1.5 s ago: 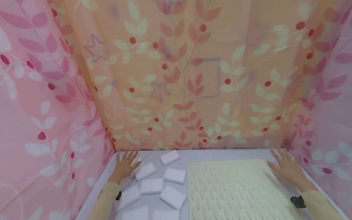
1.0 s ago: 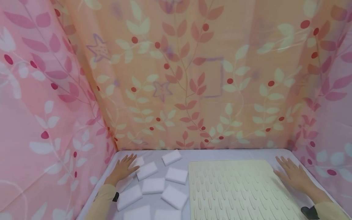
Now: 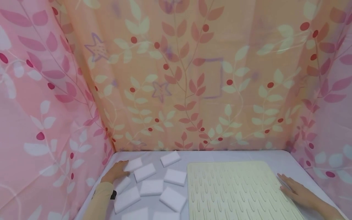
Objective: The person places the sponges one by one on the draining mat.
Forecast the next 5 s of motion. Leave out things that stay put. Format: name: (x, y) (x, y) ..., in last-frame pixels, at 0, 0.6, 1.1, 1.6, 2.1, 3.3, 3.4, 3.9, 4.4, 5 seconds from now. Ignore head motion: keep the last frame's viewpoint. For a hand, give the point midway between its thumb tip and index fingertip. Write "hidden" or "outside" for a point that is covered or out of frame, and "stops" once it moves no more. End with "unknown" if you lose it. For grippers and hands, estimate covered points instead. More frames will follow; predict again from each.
white rectangular sponge: (133, 164) (129, 162) (135, 157) (148, 155) (163, 156) (189, 161) (191, 162) (197, 165) (200, 167) (199, 168)
left hand: (128, 168) (123, 165) (129, 160) (145, 157) (159, 158) (185, 164) (186, 164) (193, 167) (195, 169) (195, 170)

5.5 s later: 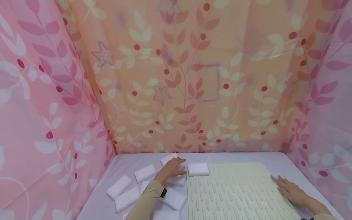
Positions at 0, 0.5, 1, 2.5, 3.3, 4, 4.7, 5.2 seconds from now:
white rectangular sponge: (119, 187) (119, 187) (119, 187) (119, 187) (123, 181) (129, 175) (139, 171) (149, 168)
left hand: (185, 168) (169, 165) (155, 167) (126, 183) (121, 183) (127, 175) (137, 173) (147, 170)

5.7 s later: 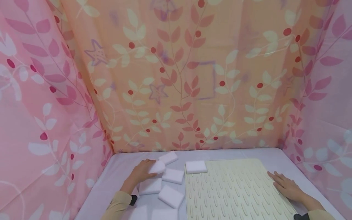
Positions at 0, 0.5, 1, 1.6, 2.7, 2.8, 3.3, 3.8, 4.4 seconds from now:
white rectangular sponge: (156, 167) (166, 169) (174, 170) (181, 171) (195, 177) (196, 177) (198, 179) stops
left hand: (155, 169) (165, 170) (173, 172) (181, 172) (196, 178) (197, 178) (198, 180) stops

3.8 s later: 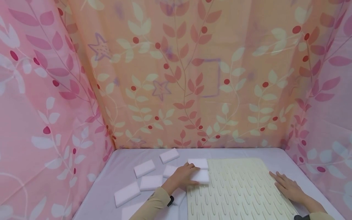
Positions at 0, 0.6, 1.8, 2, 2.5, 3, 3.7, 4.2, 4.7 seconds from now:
white rectangular sponge: (127, 194) (127, 194) (127, 194) (127, 194) (127, 194) (127, 194) (127, 194) (127, 194) (135, 193)
left hand: (200, 178) (202, 178) (183, 174) (177, 173) (166, 175) (153, 180) (137, 189) (130, 194) (123, 197)

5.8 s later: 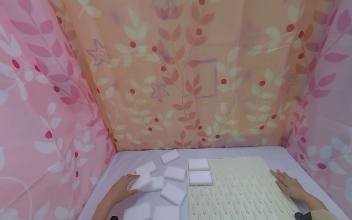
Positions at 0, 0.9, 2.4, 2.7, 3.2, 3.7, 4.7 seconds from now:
white rectangular sponge: (140, 182) (164, 182) (200, 189) (202, 191) stops
left hand: (138, 186) (163, 184) (198, 193) (201, 195) (201, 195) (199, 195) (169, 191)

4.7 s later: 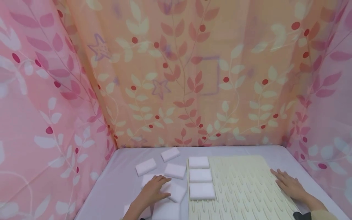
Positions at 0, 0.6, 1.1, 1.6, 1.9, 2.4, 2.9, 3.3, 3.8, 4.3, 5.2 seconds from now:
white rectangular sponge: (140, 212) (140, 212) (140, 212) (140, 212) (141, 209) (141, 204) (152, 198) (162, 196) (174, 198) (187, 203) (204, 210)
left hand: (169, 189) (152, 195) (145, 204) (141, 210) (138, 211) (139, 205) (151, 200) (161, 199) (173, 201) (187, 204) (204, 212)

